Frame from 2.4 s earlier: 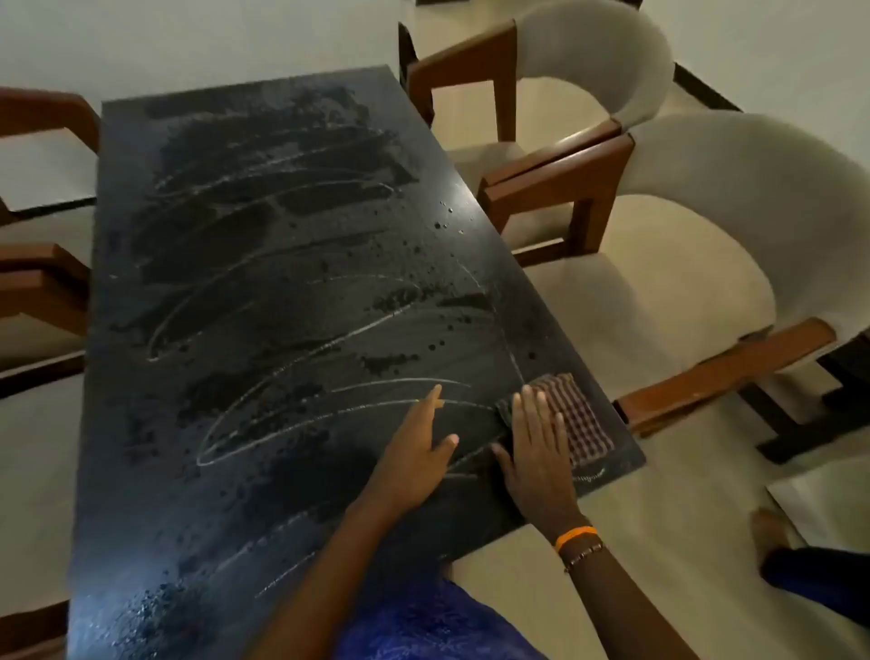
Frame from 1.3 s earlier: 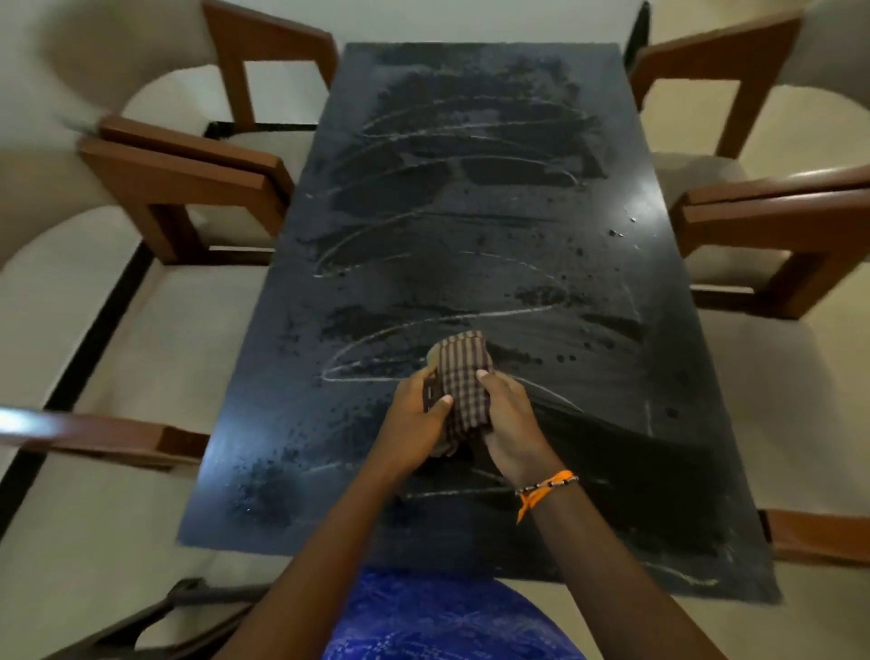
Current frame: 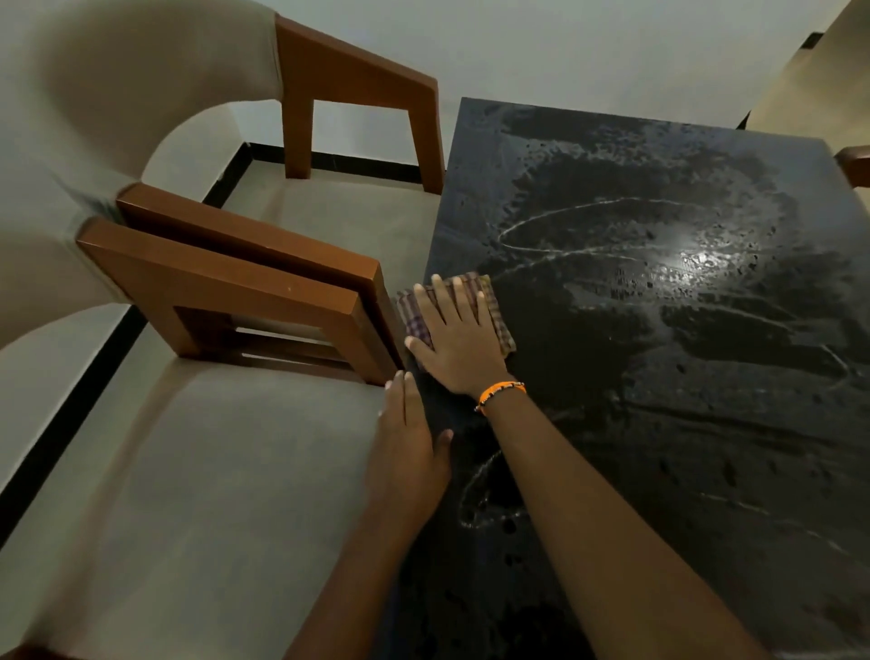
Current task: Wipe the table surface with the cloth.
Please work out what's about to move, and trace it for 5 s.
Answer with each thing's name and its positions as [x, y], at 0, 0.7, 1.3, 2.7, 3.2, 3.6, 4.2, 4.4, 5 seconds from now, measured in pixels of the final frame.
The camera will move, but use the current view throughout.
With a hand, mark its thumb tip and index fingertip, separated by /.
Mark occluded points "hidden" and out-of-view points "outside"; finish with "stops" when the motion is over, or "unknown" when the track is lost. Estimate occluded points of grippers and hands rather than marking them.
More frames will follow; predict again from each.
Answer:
folded checkered cloth: [457, 318] [528, 284] [682, 303] [796, 356] [823, 322] outside outside outside [714, 419]
left hand: [448, 419]/[403, 362] [485, 401]/[414, 336] [486, 399]/[418, 339] [725, 470]/[684, 377] [818, 482]/[767, 388] [827, 505]/[764, 402] [866, 538]/[791, 438] [861, 531]/[806, 446] [639, 478]/[612, 411]
right hand: [410, 335]/[421, 285] [482, 281]/[508, 247] [645, 308]/[663, 279] [752, 352]/[768, 314] [786, 327]/[800, 286] outside outside outside [670, 433]/[677, 382]

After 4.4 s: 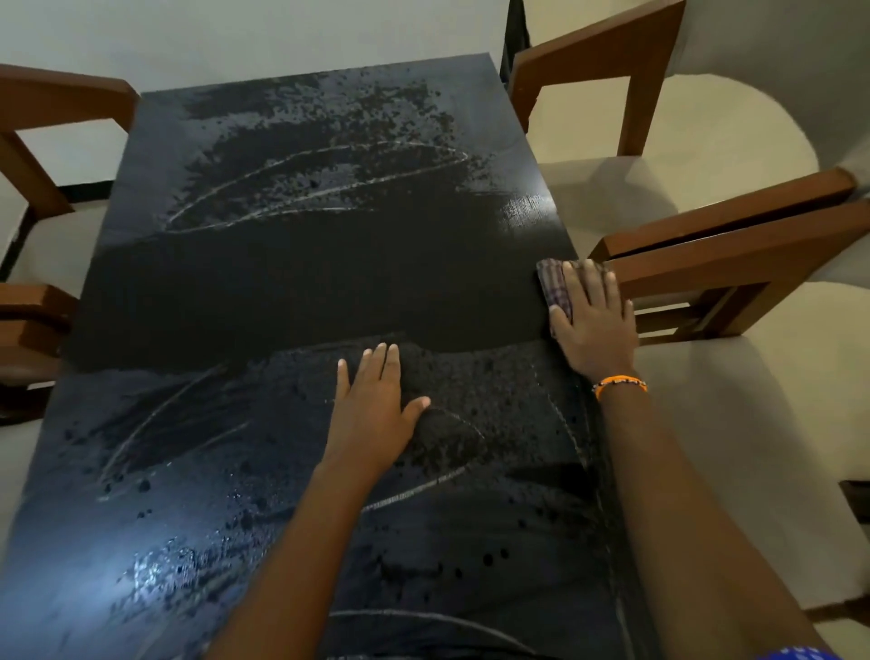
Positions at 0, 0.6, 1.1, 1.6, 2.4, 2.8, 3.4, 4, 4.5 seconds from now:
folded checkered cloth: [576, 295] [336, 333] [56, 373] [53, 409] [155, 415] [97, 466] [252, 417] [482, 390] [440, 367]
left hand: [426, 386]/[389, 332] [232, 405]/[201, 356] outside outside outside outside [35, 569]/[5, 510] [309, 489]/[291, 432] [376, 491]/[335, 419]
right hand: [555, 309]/[568, 266] [295, 357]/[311, 311] [20, 415]/[31, 370] [15, 463]/[23, 407] [111, 462]/[137, 403] [79, 525]/[70, 463] [200, 447]/[233, 389] [451, 421]/[459, 367] [396, 389]/[416, 341]

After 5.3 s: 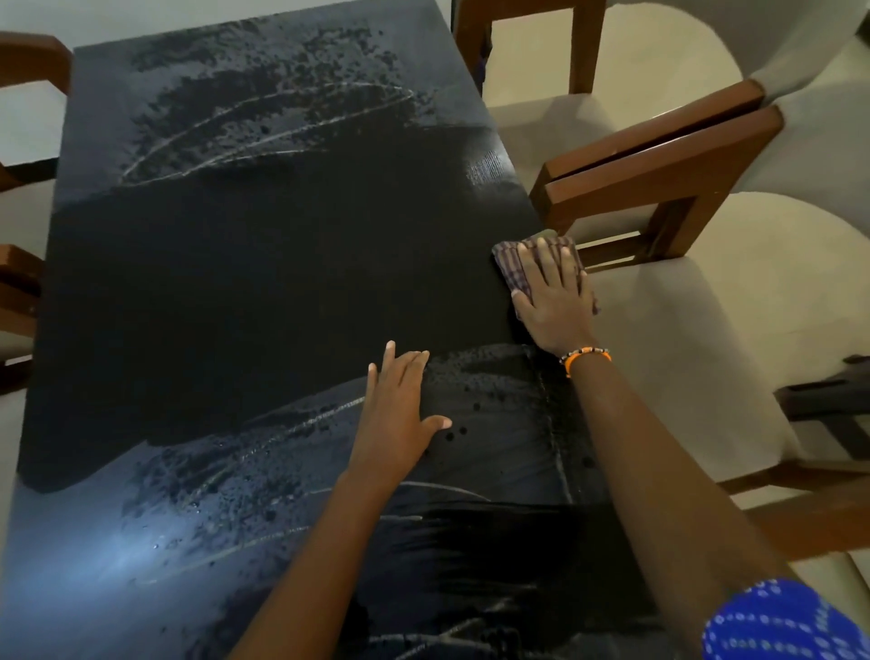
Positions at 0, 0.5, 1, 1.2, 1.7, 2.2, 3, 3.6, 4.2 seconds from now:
folded checkered cloth: [544, 274] [578, 354] [420, 362] [321, 381] [73, 432] [55, 410] [257, 441] [25, 583] [382, 471]
left hand: [450, 409]/[423, 340] [453, 436]/[426, 362] [356, 446]/[325, 389] [234, 467]/[210, 420] [8, 563]/outside outside/[26, 522] outside/[28, 557] outside/[13, 631] [56, 624]/[26, 597]
right hand: [518, 292]/[525, 248] [533, 368]/[550, 318] [369, 383]/[385, 329] [269, 405]/[286, 350] [32, 482]/[24, 429] [3, 448]/[18, 391] [224, 461]/[233, 404] outside [338, 481]/[368, 422]

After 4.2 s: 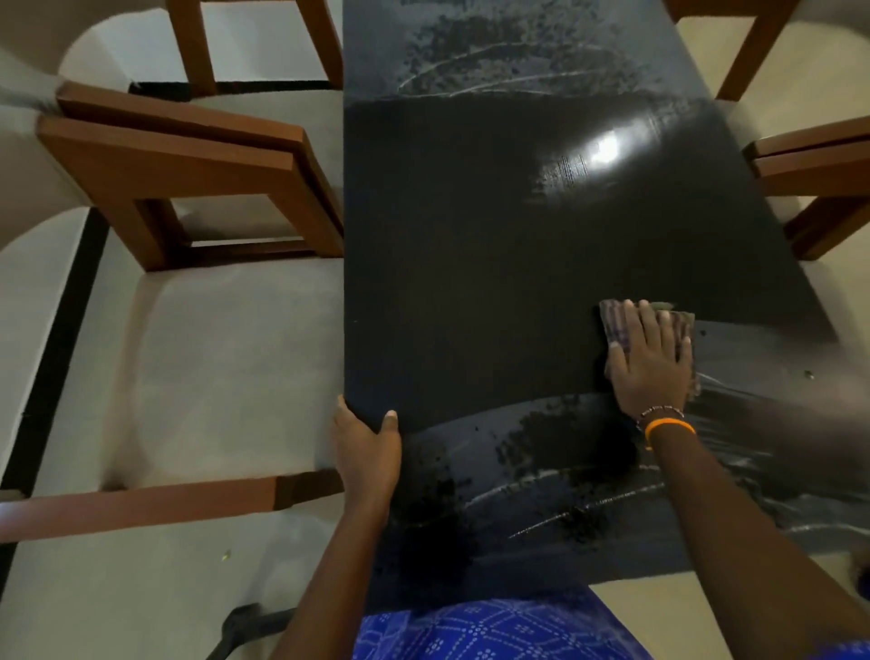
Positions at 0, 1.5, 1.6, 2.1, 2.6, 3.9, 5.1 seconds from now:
folded checkered cloth: [648, 347] [738, 339] [665, 327] [748, 296] [800, 301] [502, 407] [373, 513]
left hand: [394, 409]/[353, 392] [656, 432]/[628, 368] [641, 421]/[611, 362] [709, 399]/[682, 343] [743, 422]/[722, 358] [425, 505]/[405, 456] [333, 573]/[350, 583]
right hand: [611, 348]/[624, 313] [693, 341]/[713, 301] [631, 352]/[629, 309] [716, 313]/[721, 266] [766, 305]/[783, 265] [468, 445]/[470, 390] [376, 572]/[320, 537]

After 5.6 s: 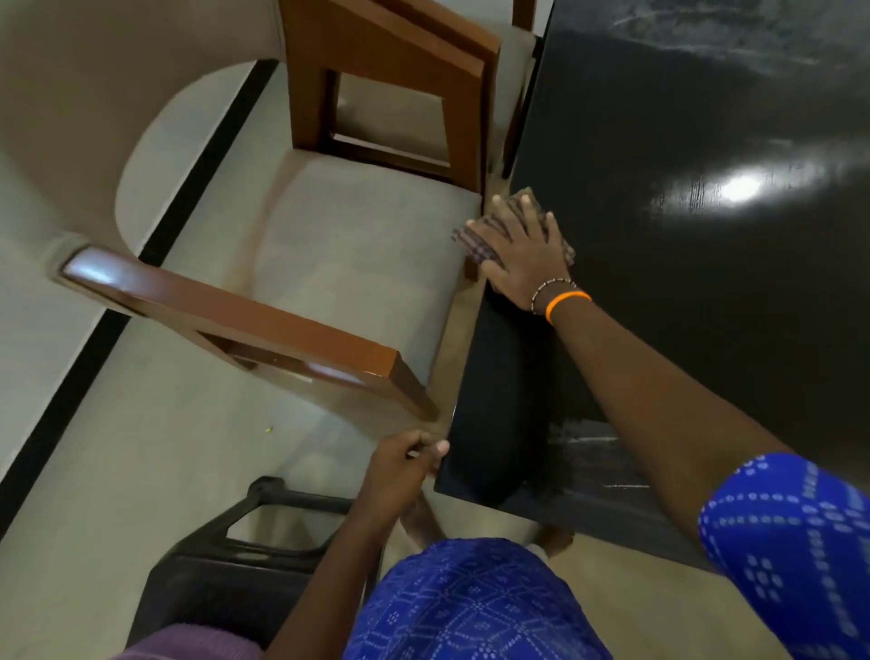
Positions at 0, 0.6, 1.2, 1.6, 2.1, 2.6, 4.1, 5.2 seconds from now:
folded checkered cloth: [514, 237] [475, 395] [734, 449] [493, 441] [554, 482] [851, 580] [758, 476] [850, 572]
left hand: [442, 441]/[450, 455] [440, 445]/[458, 452] [436, 448]/[448, 443] [423, 458]/[446, 464] [436, 491]/[474, 506] [554, 540]/[582, 544] [702, 587]/[711, 572] [781, 609]/[784, 567]
right hand: [484, 261]/[475, 221] [441, 433]/[432, 376] [691, 452]/[715, 410] [448, 475]/[459, 409] [540, 525]/[512, 470] [803, 615]/[814, 536] [717, 495]/[720, 440] [811, 597]/[807, 534]

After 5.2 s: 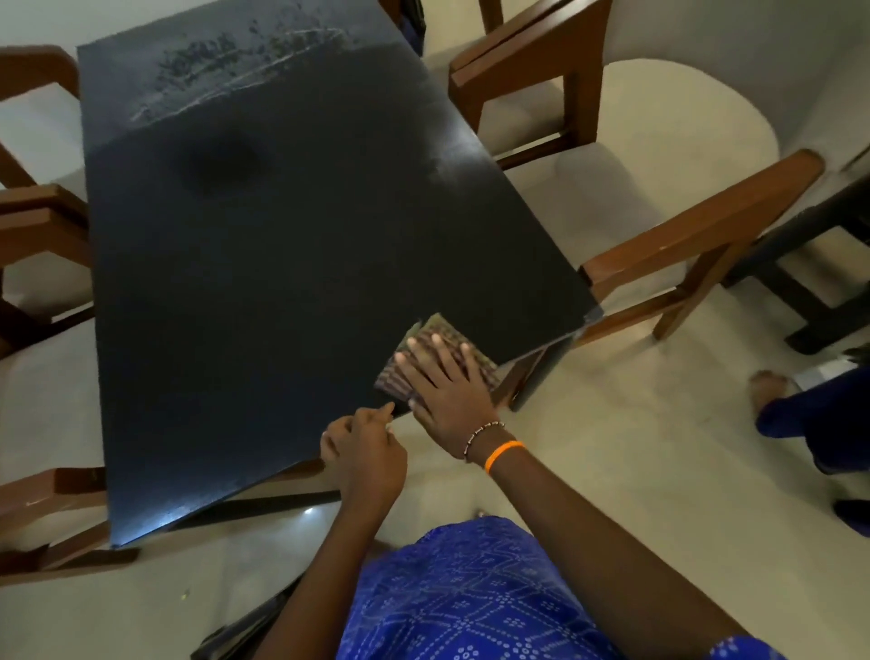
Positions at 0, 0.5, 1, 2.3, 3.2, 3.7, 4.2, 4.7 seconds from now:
folded checkered cloth: [436, 365] [583, 301] [525, 222] [591, 327] [408, 409] [230, 497] [15, 614] [209, 506]
left hand: [379, 428]/[387, 397] [479, 363]/[488, 331] [477, 261]/[479, 232] [465, 362]/[472, 336] [255, 522]/[274, 496] [117, 621]/[139, 584] outside/[92, 653] [159, 600]/[174, 582]
right hand: [415, 401]/[406, 362] [571, 318]/[576, 282] [503, 227]/[516, 189] [580, 332]/[610, 310] [413, 409]/[436, 397] [223, 501]/[249, 481] [42, 628]/[4, 615] [199, 532]/[177, 503]

